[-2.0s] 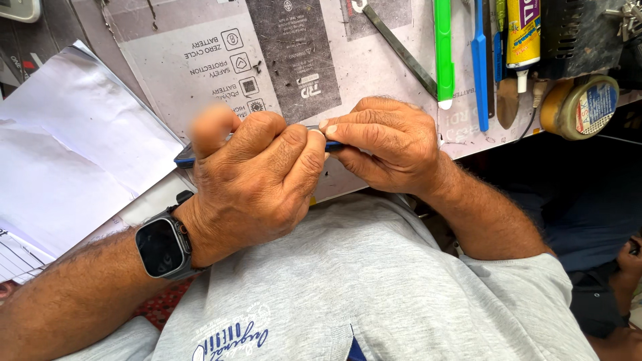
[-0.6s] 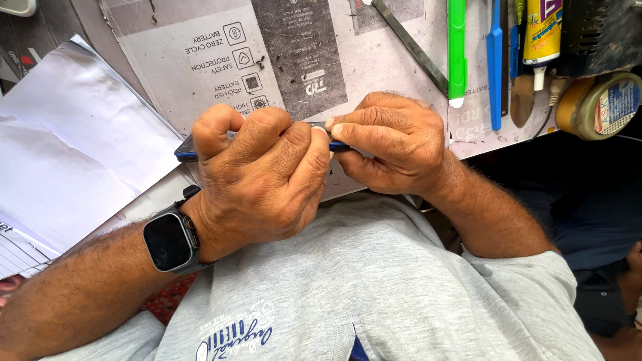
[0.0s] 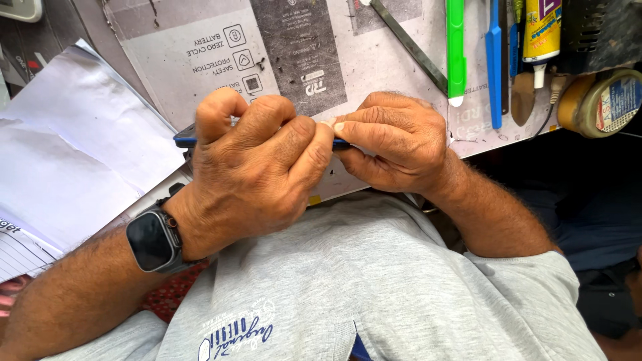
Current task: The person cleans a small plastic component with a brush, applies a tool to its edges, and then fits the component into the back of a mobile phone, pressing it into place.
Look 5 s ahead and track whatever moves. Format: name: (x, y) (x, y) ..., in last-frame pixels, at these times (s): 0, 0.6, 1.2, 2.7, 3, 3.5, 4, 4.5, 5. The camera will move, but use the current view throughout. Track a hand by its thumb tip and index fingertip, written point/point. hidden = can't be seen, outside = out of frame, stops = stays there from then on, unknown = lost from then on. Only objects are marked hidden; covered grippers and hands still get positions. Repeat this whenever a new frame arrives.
blue and black mobile phone: (261, 138) (294, 150) (284, 154) (293, 132) (290, 136) (297, 122) (254, 80) (224, 68) (216, 58)
small black plastic phone cover piece: hidden (330, 151) (302, 149) (346, 107) (356, 123) (355, 140) (343, 136) (316, 121) (306, 99)
left hand: (324, 137)/(322, 126) (313, 159)/(305, 136) (301, 167)/(281, 122) (325, 172)/(338, 103) (309, 159)/(343, 113) (310, 154)/(342, 132) (270, 224)/(262, 94) (272, 117)/(283, 29) (267, 98)/(268, 22)
right hand: (329, 147)/(335, 129) (328, 153)/(334, 136) (316, 173)/(322, 136) (346, 118)/(344, 116) (356, 115)/(354, 118) (361, 119)/(351, 106) (372, 114)/(354, 98) (303, 153)/(335, 72) (302, 128)/(316, 51)

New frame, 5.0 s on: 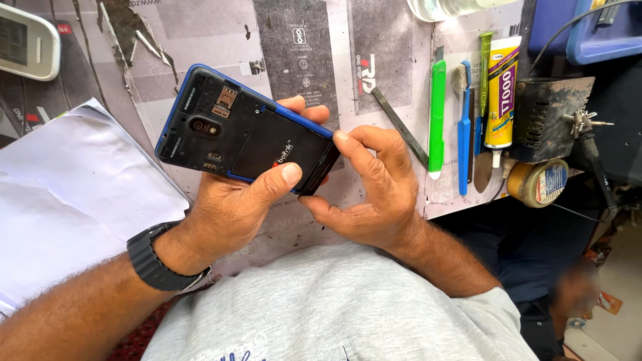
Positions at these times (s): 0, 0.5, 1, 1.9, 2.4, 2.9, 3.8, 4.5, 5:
blue and black mobile phone: (248, 130) (249, 131) (246, 133) (246, 133) (237, 133) (232, 132) (248, 145) (245, 182) (180, 217)
small black plastic phone cover piece: (320, 168) (319, 174) (312, 186) (316, 191) (315, 185) (306, 184) (305, 198) (368, 191) (355, 187)
left hand: (294, 169)/(297, 107) (296, 175)/(298, 111) (290, 175)/(294, 111) (286, 177)/(291, 110) (283, 176)/(286, 107) (281, 173)/(282, 103) (290, 181)/(299, 174) (273, 211)/(290, 210) (208, 249)/(231, 241)
right hand: (307, 190)/(339, 136) (307, 191)/(332, 137) (302, 190)/(330, 144) (306, 198)/(342, 146) (315, 205)/(345, 141) (312, 197)/(330, 152) (309, 202)/(320, 161) (357, 210)/(387, 151) (350, 205)/(376, 151)

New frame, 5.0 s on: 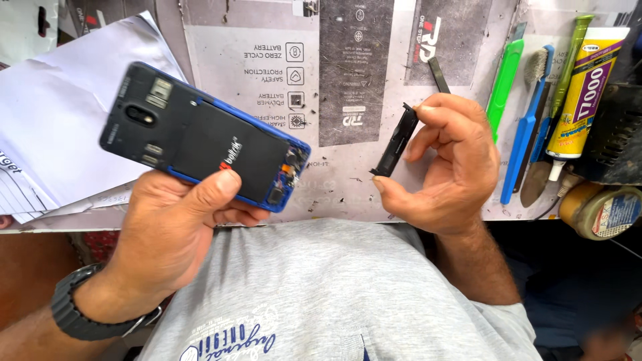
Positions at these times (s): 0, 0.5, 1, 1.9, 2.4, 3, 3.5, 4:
blue and black mobile phone: (204, 136) (140, 148) (131, 162) (183, 171) (270, 158) (286, 139) (303, 133) (292, 129)
small black plastic phone cover piece: (395, 141) (392, 131) (383, 174) (383, 174) (383, 174) (389, 150) (369, 163) (361, 153)
left hand: (225, 178)/(250, 179) (162, 183)/(193, 183) (163, 196)/(189, 184) (209, 199)/(230, 195) (288, 178)/(313, 188) (312, 235)/(302, 217) (324, 191)/(333, 123) (327, 188)/(333, 128)
right hand: (380, 172)/(425, 113) (384, 151)/(409, 119) (329, 280)/(317, 196) (300, 140)/(286, 52) (390, 143)/(397, 122) (383, 172)/(392, 121) (366, 181)/(374, 131) (354, 176)/(375, 133)

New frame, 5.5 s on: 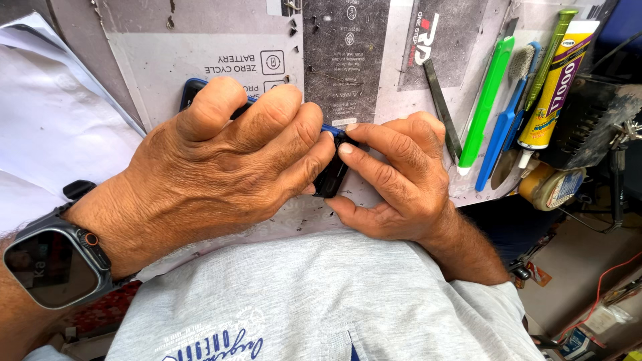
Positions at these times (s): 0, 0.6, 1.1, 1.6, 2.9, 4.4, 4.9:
right hand: (324, 187)/(342, 153) (322, 187)/(339, 152) (321, 190)/(343, 155) (320, 192)/(340, 156) (323, 195)/(342, 151) (323, 201)/(345, 144) (329, 192)/(347, 150)

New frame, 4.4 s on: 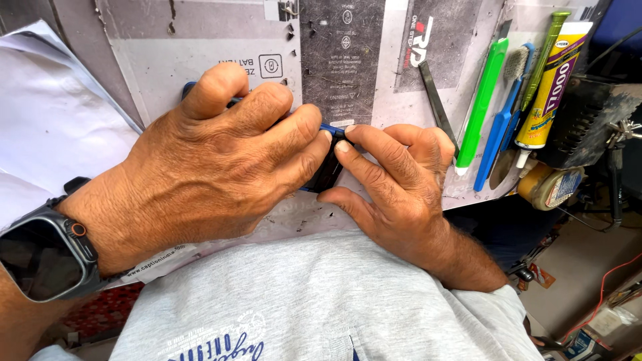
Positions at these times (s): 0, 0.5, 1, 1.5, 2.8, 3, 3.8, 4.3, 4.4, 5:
small black plastic phone cover piece: (329, 166) (330, 170) (339, 173) (343, 173) (347, 181) (347, 181) (336, 171) (343, 166) (343, 166) (333, 169)
right hand: (318, 203)/(339, 146) (324, 194)/(341, 151) (324, 196)/(349, 152) (330, 193)/(348, 150) (335, 207)/(354, 143) (334, 208)/(356, 143) (321, 194)/(368, 138) (322, 195)/(385, 144) (323, 196)/(385, 144) (312, 204)/(375, 146)

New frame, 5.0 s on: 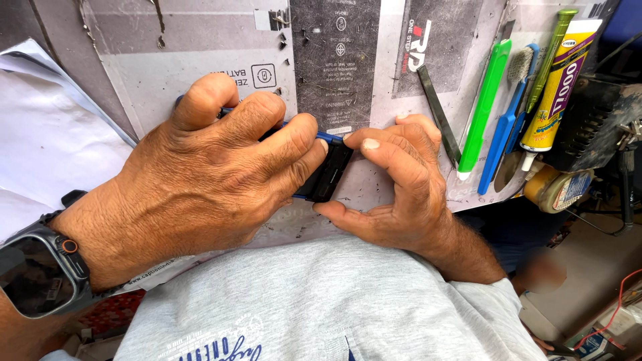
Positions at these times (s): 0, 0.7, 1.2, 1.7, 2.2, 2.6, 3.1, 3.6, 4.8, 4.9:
small black plastic phone cover piece: (331, 172) (356, 161) stops
metal tweezers: (440, 114) (440, 114) (440, 114) (440, 114) (431, 113) (458, 117) (542, 165) (423, 203) (416, 202) (418, 200)
left hand: (300, 176)/(314, 142) (303, 179)/(314, 146) (285, 202)/(305, 143) (280, 199)/(311, 136) (288, 198)/(315, 144) (288, 199)/(309, 147) (287, 200)/(308, 148) (294, 183)/(306, 146) stops
right hand: (310, 208)/(369, 151) (336, 185)/(385, 145) (440, 161)/(475, 134) (593, 150)/(626, 152) (428, 130)/(451, 106) (453, 139)/(480, 101) (524, 159)/(524, 148) (426, 223)/(452, 199) (415, 212)/(437, 196) (418, 212)/(441, 196)

